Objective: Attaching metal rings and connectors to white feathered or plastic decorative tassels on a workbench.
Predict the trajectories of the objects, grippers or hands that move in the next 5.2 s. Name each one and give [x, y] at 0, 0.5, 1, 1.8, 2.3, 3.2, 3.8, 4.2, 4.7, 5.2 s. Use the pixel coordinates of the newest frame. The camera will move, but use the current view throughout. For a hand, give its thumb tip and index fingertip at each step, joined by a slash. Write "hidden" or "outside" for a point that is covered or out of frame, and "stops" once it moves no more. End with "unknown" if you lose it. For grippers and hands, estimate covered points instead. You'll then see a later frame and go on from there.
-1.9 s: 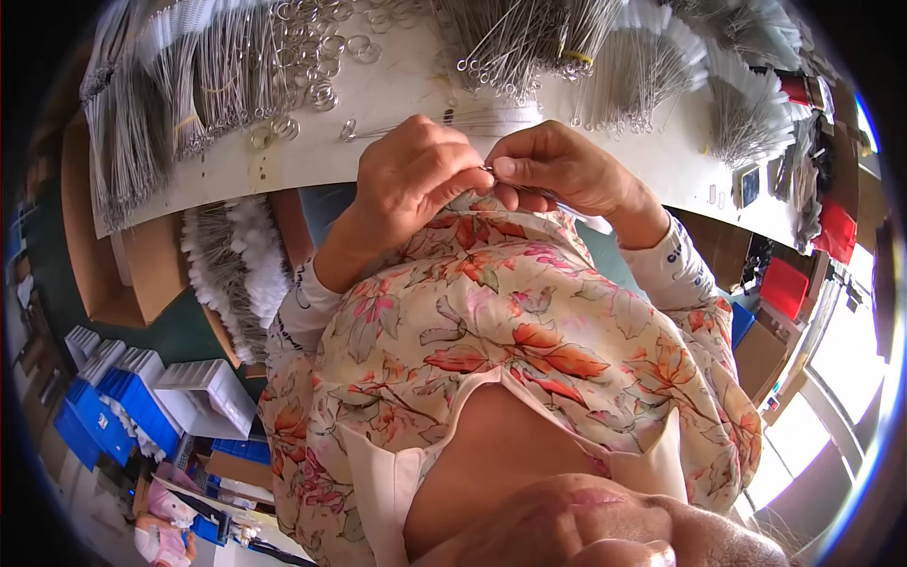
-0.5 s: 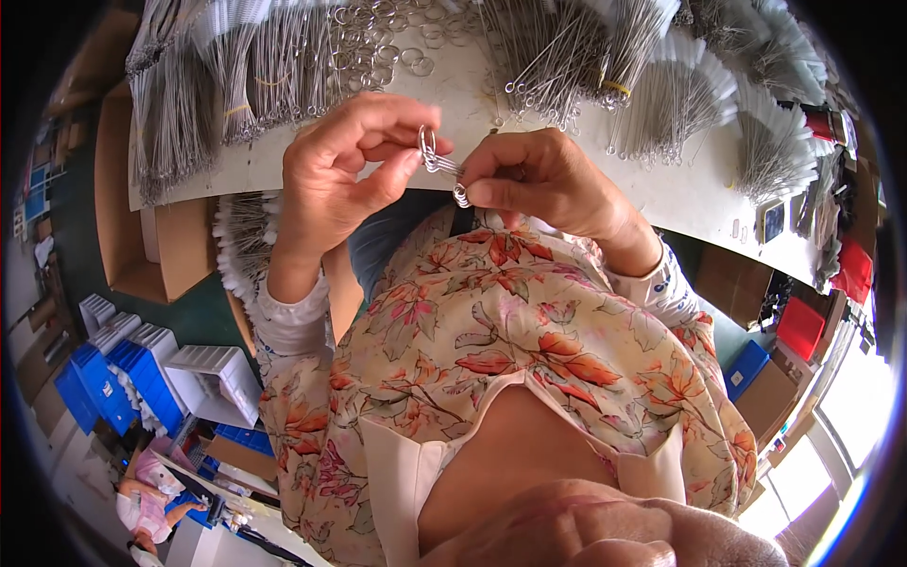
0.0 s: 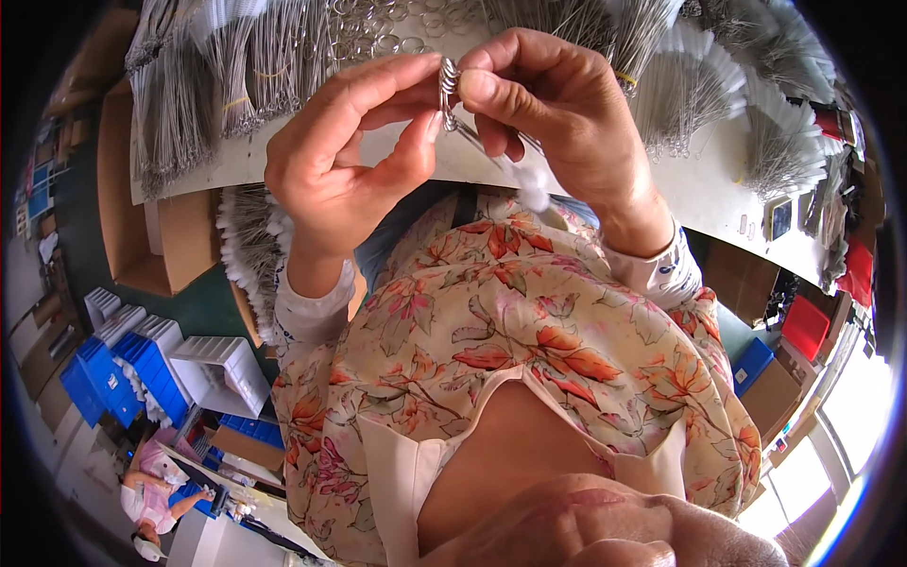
bunch of white-tipped wire brushes: [499, 145] [499, 151] [493, 143] [449, 164] [433, 161] [238, 265] [288, 229] [285, 228] hidden hidden
wire brush set on a ring: [485, 149] [485, 153] [477, 159] [439, 170] [424, 169] [237, 267] [288, 229] [285, 228] hidden hidden
left hand: [431, 109]/[421, 55] [428, 105]/[435, 62] [413, 102]/[419, 60] [356, 74]/[386, 64] [352, 115]/[385, 98] [210, 229]/[223, 226] [293, 243]/[288, 239] [286, 239]/[264, 243] [218, 292]/[208, 293] outside
right hand: [467, 82]/[456, 89] [483, 119]/[470, 126] [469, 101]/[454, 115] [452, 116]/[437, 106] [435, 133]/[418, 125] [380, 171]/[378, 168] [386, 159]/[382, 155] [398, 160]/[393, 156] [421, 151]/[416, 145] outside

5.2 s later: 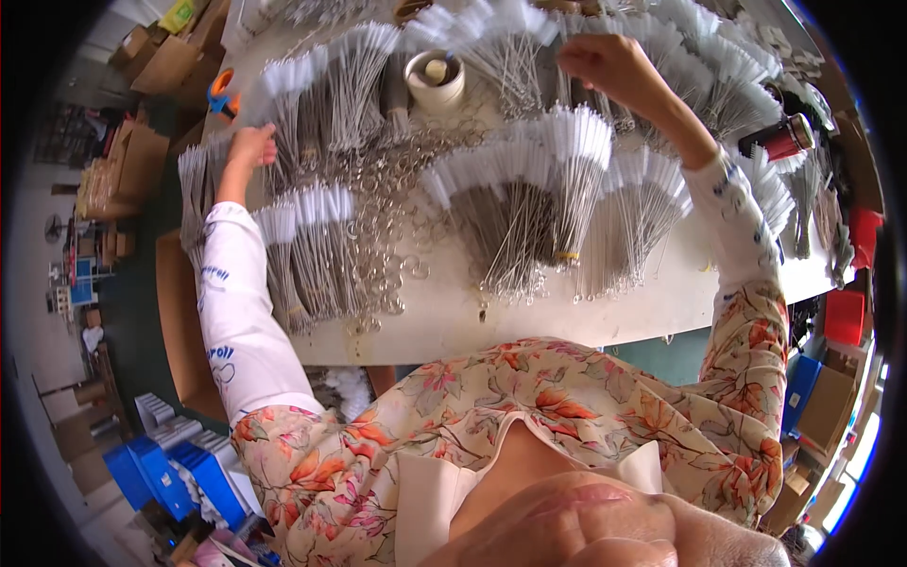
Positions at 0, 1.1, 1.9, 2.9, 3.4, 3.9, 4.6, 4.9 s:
bunch of white-tipped wire brushes: hidden hidden [258, 32] [544, 209] [548, 327] [528, 340] [538, 309] [503, 320]
metal split ring: hidden hidden hidden hidden hidden hidden [438, 278] [445, 305]
metal split ring: hidden hidden hidden hidden hidden hidden [437, 303] [478, 356]
left hand: [272, 126]/[272, 132] [340, 81]/[334, 85] [278, 34]/[282, 29] [541, 179]/[548, 156] [563, 313]/[573, 307] [520, 348]/[519, 338] [433, 282]/[431, 276] [440, 298]/[438, 288]
right hand: [564, 59]/[564, 59] [591, 46]/[601, 45] [702, 45]/[703, 44] [660, 100]/[640, 87] [592, 255]/[574, 255] [540, 338]/[542, 336] [498, 316]/[492, 309] [459, 325]/[453, 318]

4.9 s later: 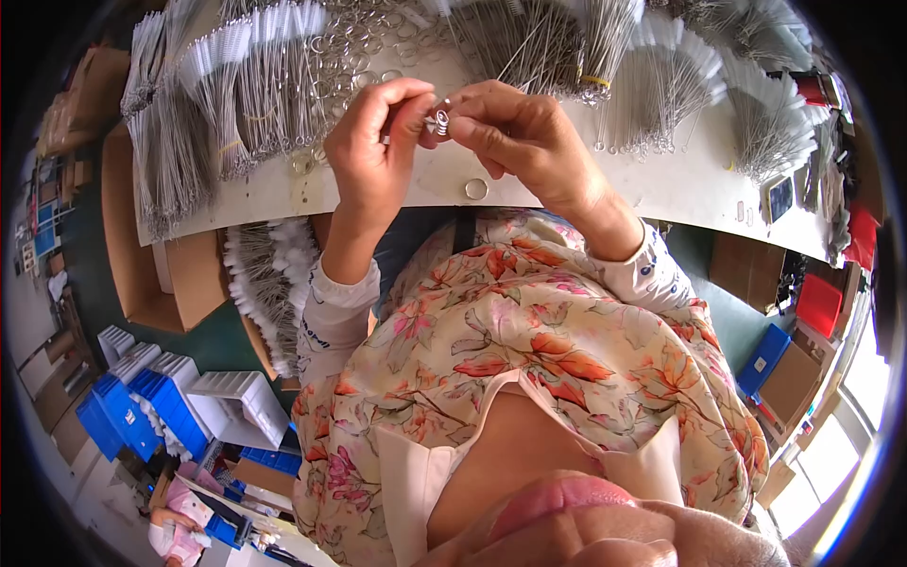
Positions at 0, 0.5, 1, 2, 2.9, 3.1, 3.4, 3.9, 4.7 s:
bunch of white-tipped wire brushes: [510, 153] [570, 160] [527, 167] [507, 158] [491, 159] stops
bunch of white-tipped wire brushes: hidden hidden hidden hidden hidden [721, 43] [670, 45] [682, 47] [721, 58]
metal split ring: [431, 113] [462, 162] [461, 136] [411, 173] [404, 171] stops
left hand: [425, 99]/[423, 88] [448, 157]/[464, 136] [448, 155]/[452, 108] [338, 73]/[331, 70] [156, 76]/[154, 82] [166, 140]/[160, 145] [154, 137]/[154, 138] [142, 99]/[151, 88] [554, 68]/[571, 47]
right hand: [455, 129]/[443, 128] [486, 193]/[470, 180] [491, 134]/[471, 143] [440, 161]/[428, 159] outside [705, 39]/[699, 39] [659, 58]/[665, 57] [796, 104]/[789, 100] [728, 59]/[697, 30]

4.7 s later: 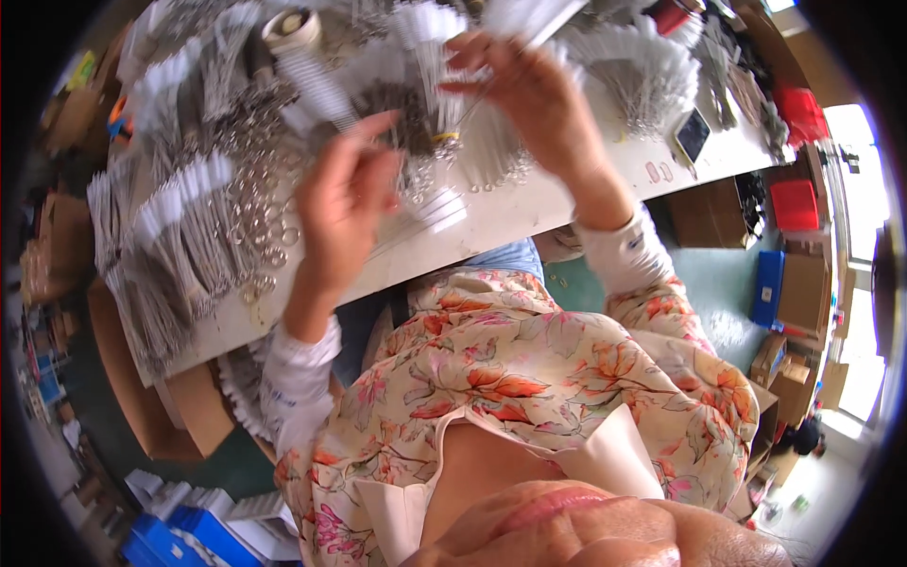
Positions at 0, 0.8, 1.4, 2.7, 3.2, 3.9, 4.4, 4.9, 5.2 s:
bunch of white-tipped wire brushes: [397, 235] [397, 235] [397, 235] [373, 264] [357, 270] [347, 283] [289, 299] [287, 342] [281, 345]
bunch of white-tipped wire brushes: [503, 57] [442, 244] [562, 199] [371, 254] [340, 281] [338, 281] [270, 331] [277, 364] [275, 354]
metal split ring: [325, 275] [325, 275] hidden [302, 268] [284, 262] [287, 271] [237, 297] hidden hidden
left hand: [377, 155]/[387, 129] [427, 304]/[358, 158] [349, 274]/[335, 266] [299, 277]/[274, 245] [277, 269]/[259, 239] [266, 274]/[277, 263] [208, 301]/[221, 287] [314, 325]/[310, 328] [297, 370]/[295, 367]
right hand: [505, 54]/[473, 48] [389, 247]/[384, 248] [511, 220]/[513, 217] [327, 258]/[328, 266] [302, 272]/[302, 265] [299, 268]/[301, 264] [268, 308]/[260, 298] [342, 278]/[337, 276] [347, 273]/[344, 270]

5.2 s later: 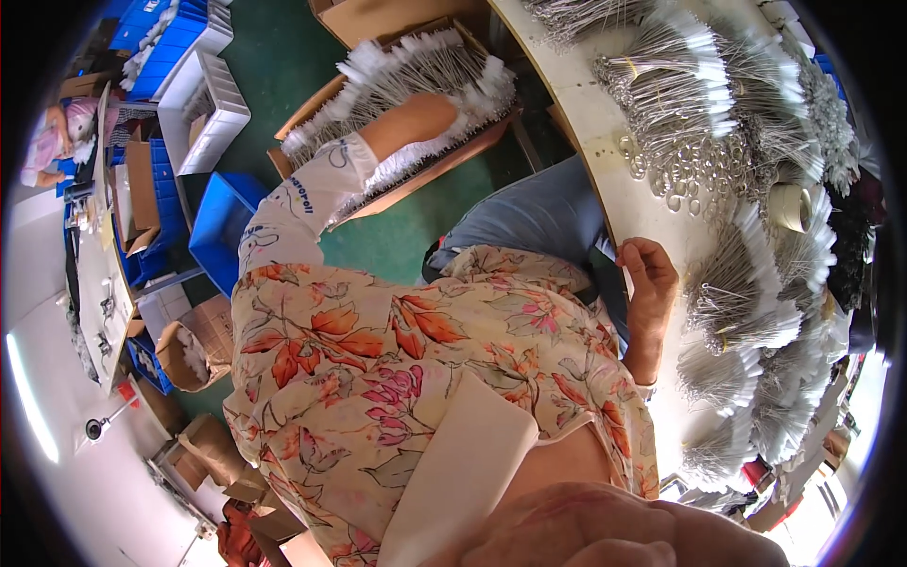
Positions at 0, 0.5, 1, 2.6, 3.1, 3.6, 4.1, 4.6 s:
bunch of white-tipped wire brushes: hidden hidden hidden [835, 153] [790, 127] [796, 359] [676, 360] [618, 331]
left hand: [450, 136]/[450, 130] [622, 169]/[632, 168] [715, 4]/outside [817, 142]/[805, 144] [767, 111]/[753, 127] [782, 359]/[793, 366] [688, 364]/[708, 378] [635, 342]/[653, 337]
right hand: [626, 249]/[624, 242] [663, 257]/[661, 248] [802, 344]/[802, 333] [815, 326]/[815, 328] [806, 367]/[803, 371] [804, 386]/[806, 359] [742, 379]/[744, 365] [644, 351]/[641, 345]

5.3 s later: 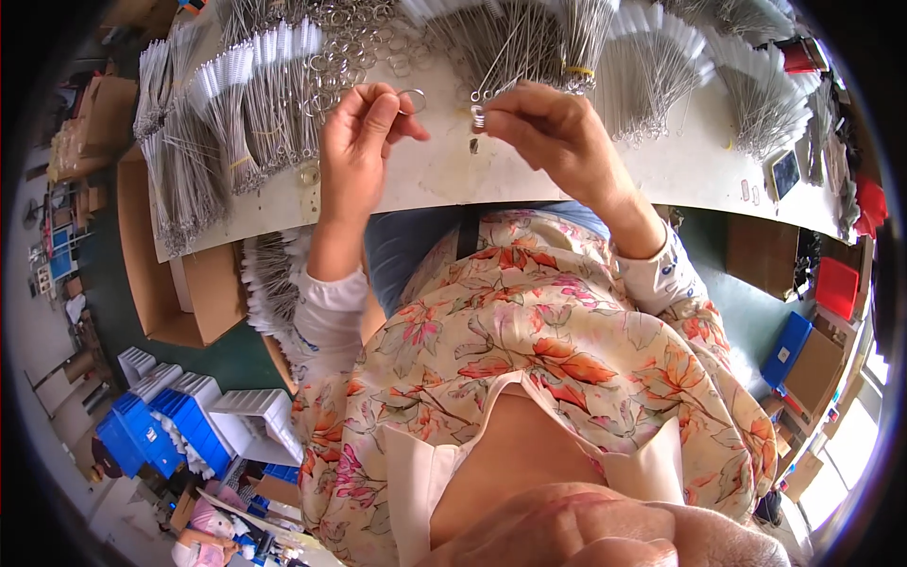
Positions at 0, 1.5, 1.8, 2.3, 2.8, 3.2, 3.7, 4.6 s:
bunch of white-tipped wire brushes: [539, 145] [489, 155] [476, 151] stops
metal split ring: [411, 101] [392, 156] [385, 167] stops
few thin wire brushes: hidden hidden hidden hidden [280, 44] [193, 141] [146, 156] [346, 31]
few white-tipped wire brushes: hidden hidden hidden outside [646, 37] [653, 31] [796, 94] [793, 53]
left hand: [394, 105]/[399, 101] [306, 66]/[291, 63] [287, 94]/[279, 99] [283, 93]/[277, 94] [280, 63]/[279, 63] [195, 134]/[190, 153] [154, 155]/[156, 155] [379, 59]/[399, 51]
right hand: [489, 132]/[481, 127] [414, 163]/[416, 165] [436, 65]/[436, 59] outside [639, 36]/[655, 38] [648, 37]/[654, 44] [802, 98]/[792, 91] [795, 54]/[774, 34]

